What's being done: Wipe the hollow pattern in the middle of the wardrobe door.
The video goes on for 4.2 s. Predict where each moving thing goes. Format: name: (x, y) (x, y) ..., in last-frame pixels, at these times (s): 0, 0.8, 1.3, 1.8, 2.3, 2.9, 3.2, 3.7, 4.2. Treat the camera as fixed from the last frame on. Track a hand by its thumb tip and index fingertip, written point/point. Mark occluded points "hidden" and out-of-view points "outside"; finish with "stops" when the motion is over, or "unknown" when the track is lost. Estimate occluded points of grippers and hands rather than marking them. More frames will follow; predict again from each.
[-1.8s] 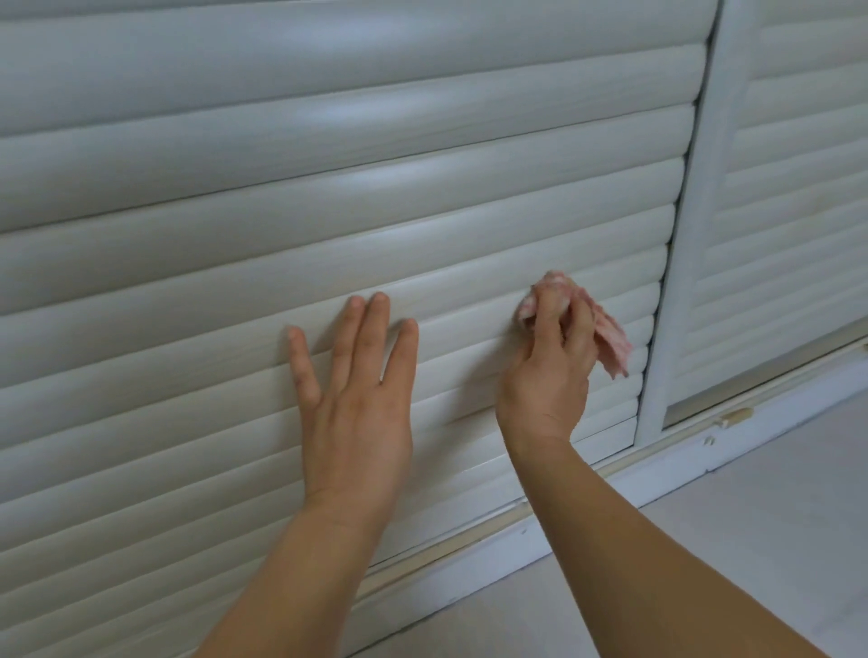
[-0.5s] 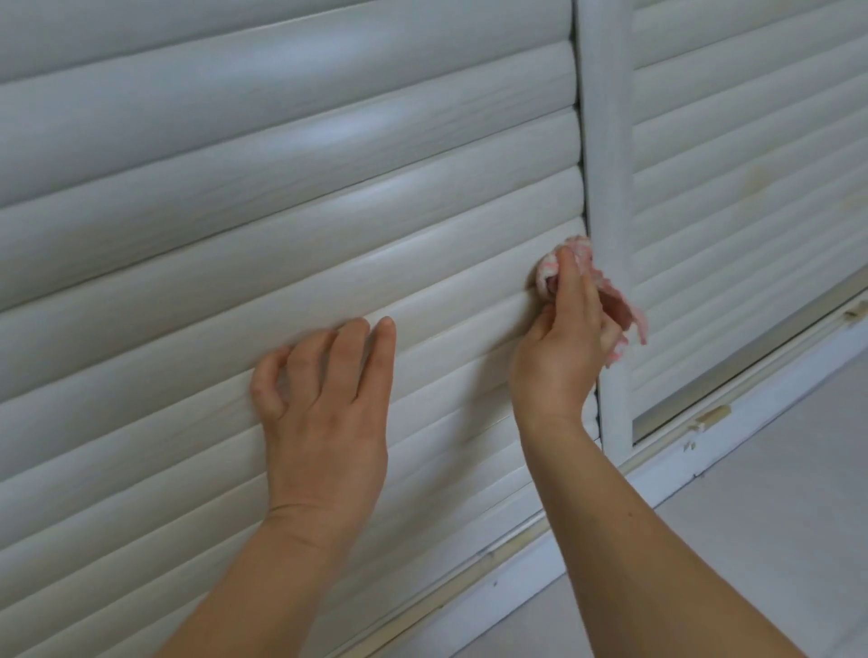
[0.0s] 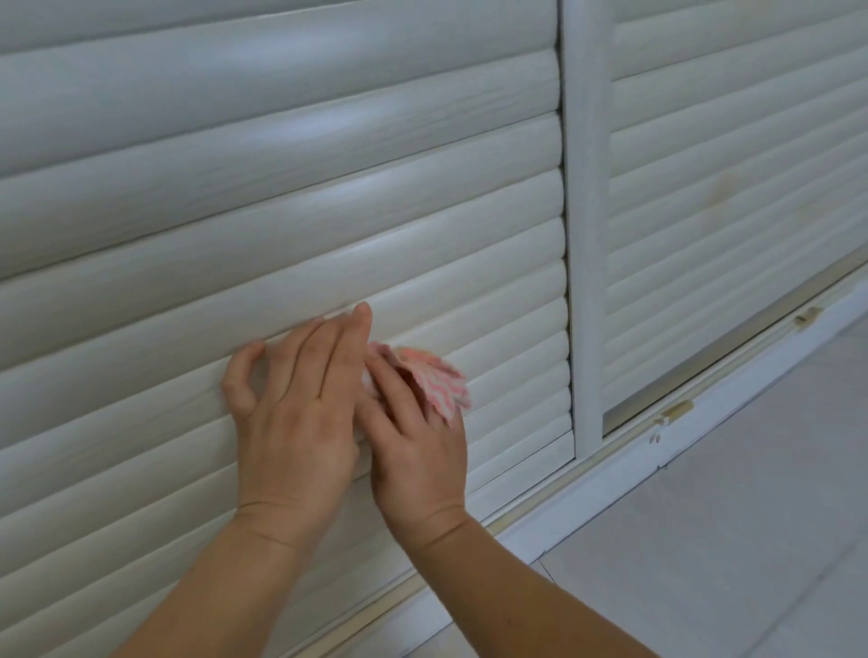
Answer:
pink and white cleaning cloth: (423, 377) (542, 341) (388, 410) (537, 375) (407, 467) (187, 589) (175, 578) (65, 591) outside
left hand: (333, 373)/(349, 304) (318, 438)/(361, 403) (304, 483)/(326, 485) (285, 524)/(324, 514) (207, 608)/(251, 589) outside outside outside outside
right hand: (360, 395)/(348, 362) (519, 353)/(524, 315) (375, 424)/(369, 409) (543, 377)/(561, 356) (409, 467)/(406, 448) (190, 602)/(170, 583) (197, 579)/(160, 571) (58, 605)/(46, 586) outside

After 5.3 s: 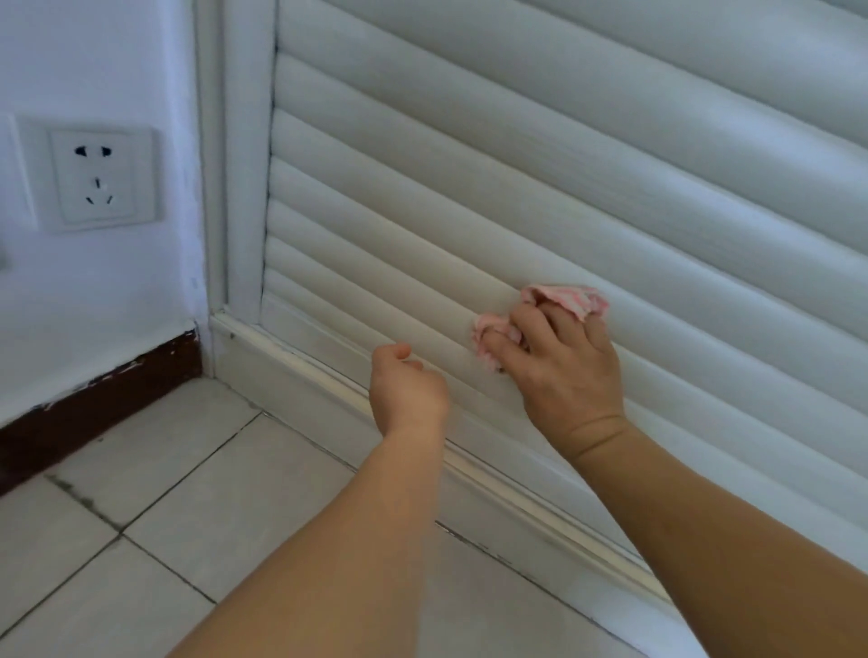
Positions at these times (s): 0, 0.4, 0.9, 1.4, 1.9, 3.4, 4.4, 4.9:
pink and white cleaning cloth: (536, 315) (400, 232) (315, 257) (419, 355) (409, 331) (507, 395) outside hidden
left hand: (422, 373)/(409, 349) (376, 369)/(376, 341) (336, 381)/(331, 356) (335, 398)/(334, 375) (356, 395)/(353, 373) (397, 385)/(401, 358) (830, 473)/(866, 440) unknown
right hand: (526, 334)/(502, 326) (397, 264)/(398, 272) (327, 290)/(298, 267) (445, 391)/(427, 366) (413, 366)/(407, 352) (502, 427)/(486, 413) outside outside

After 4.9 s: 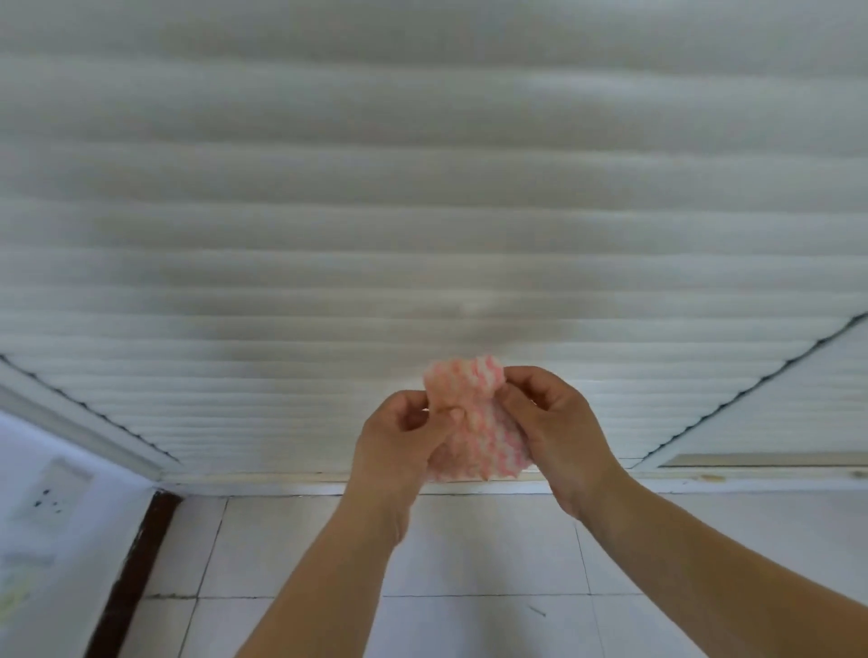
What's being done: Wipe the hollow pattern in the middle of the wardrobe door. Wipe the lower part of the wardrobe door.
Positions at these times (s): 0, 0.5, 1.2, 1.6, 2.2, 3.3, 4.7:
pink and white cleaning cloth: (472, 418) outside hidden hidden hidden hidden hidden
left hand: (458, 410)/(452, 401) outside unknown
right hand: (497, 386)/(483, 380) outside unknown

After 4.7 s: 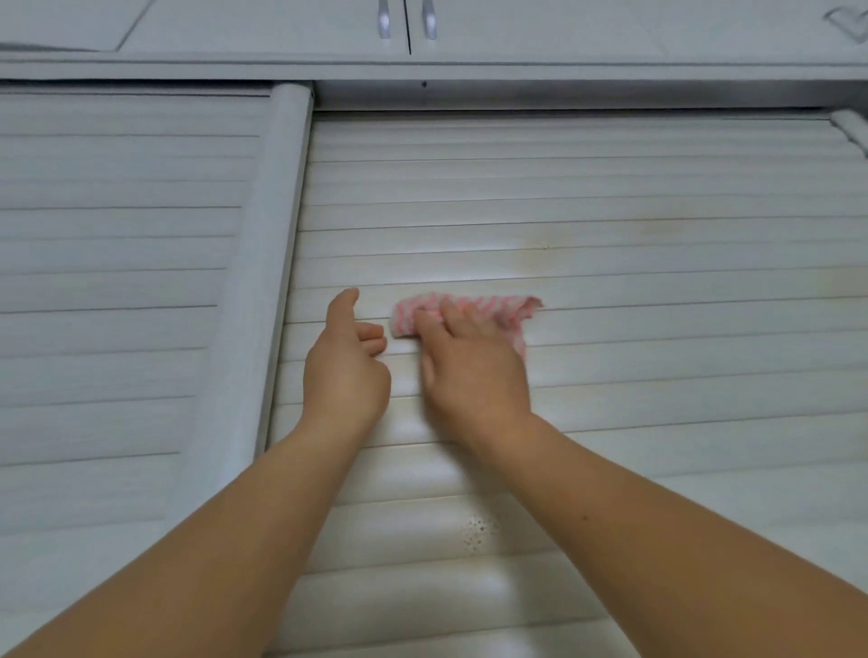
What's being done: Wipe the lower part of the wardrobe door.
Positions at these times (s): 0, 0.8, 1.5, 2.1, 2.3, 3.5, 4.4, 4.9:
pink and white cleaning cloth: (468, 312) (431, 316) (614, 329) (459, 298) (581, 281) (560, 254) stops
left hand: (354, 363)/(354, 283) (309, 367)/(309, 292) (358, 386)/(404, 331) (362, 386)/(407, 336) (386, 360)/(424, 314) (434, 331)/(467, 293) (427, 335)/(467, 292) (432, 323)/(453, 304)
right hand: (435, 352)/(433, 342) (398, 371)/(388, 348) (581, 342)/(575, 338) (422, 334)/(408, 303) (541, 303)/(531, 276) (508, 267)/(504, 243) (526, 253)/(519, 243) (520, 263)/(511, 241)

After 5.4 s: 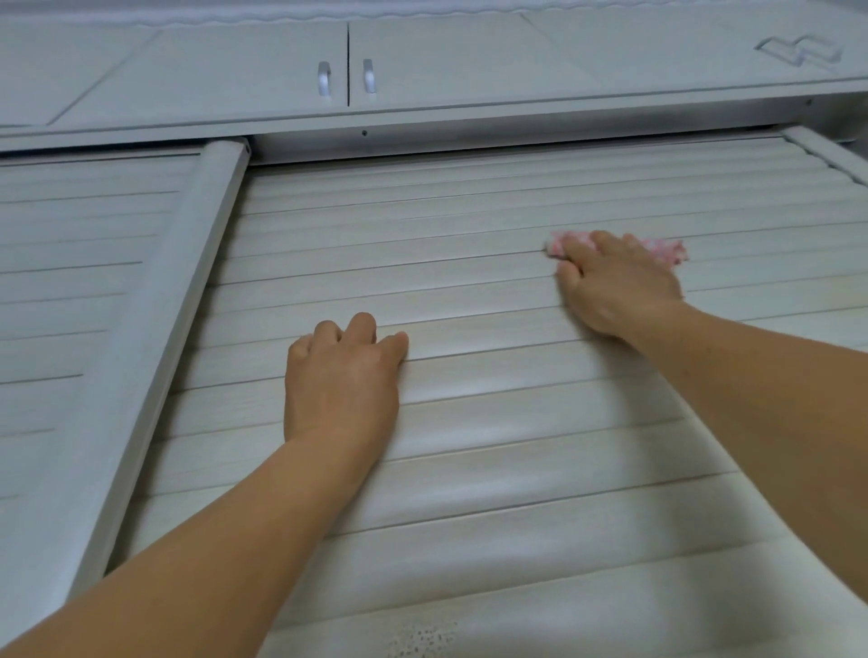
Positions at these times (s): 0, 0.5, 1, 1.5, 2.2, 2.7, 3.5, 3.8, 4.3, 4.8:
pink and white cleaning cloth: (616, 248) (411, 255) (441, 244) (537, 246) (768, 229) (580, 242) (725, 220) (546, 220) (697, 213) (570, 255)
left hand: (354, 378)/(385, 362) (301, 352)/(337, 317) (287, 340)/(304, 312) (456, 320)/(465, 292) (549, 300)/(544, 277) (547, 298)/(550, 282) (539, 278)/(542, 282) (539, 281)/(540, 278) (517, 292)/(534, 272) (513, 311)/(531, 284)
right hand: (564, 261)/(563, 243) (362, 272)/(354, 252) (408, 267)/(389, 246) (504, 264)/(487, 241) (730, 228)/(712, 225) (553, 249)/(529, 244) (679, 216)/(666, 209) (515, 233)/(496, 231) (663, 221)/(641, 205) (542, 280)/(510, 262)

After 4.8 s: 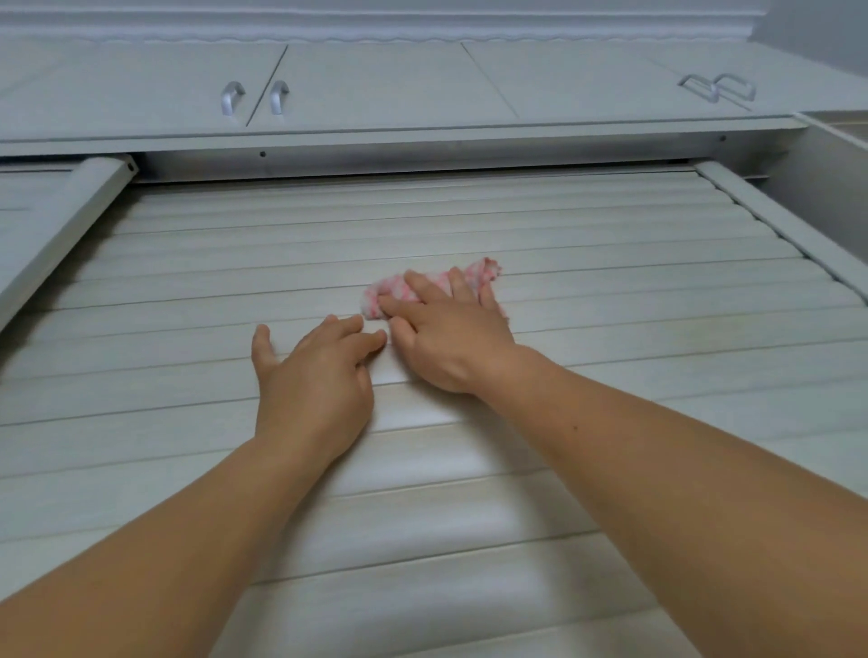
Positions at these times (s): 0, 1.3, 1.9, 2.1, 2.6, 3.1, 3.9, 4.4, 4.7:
pink and white cleaning cloth: (431, 288) (498, 323) (743, 282) (805, 277) (695, 244) (782, 270) (791, 311) (774, 309) (629, 330)
left hand: (353, 347)/(385, 317) (326, 356)/(366, 345) (555, 322)/(571, 286) (574, 317)/(581, 290) (586, 302)/(581, 299) (588, 322)/(587, 293) (589, 356)/(593, 341) (581, 364)/(591, 322) (555, 393)/(564, 332)
right hand: (395, 314)/(372, 293) (462, 355)/(440, 319) (712, 293)/(678, 282) (756, 275)/(732, 272) (665, 261)/(637, 236) (742, 280)/(707, 272) (810, 300)/(768, 309) (743, 319)/(706, 312) (612, 367)/(573, 338)

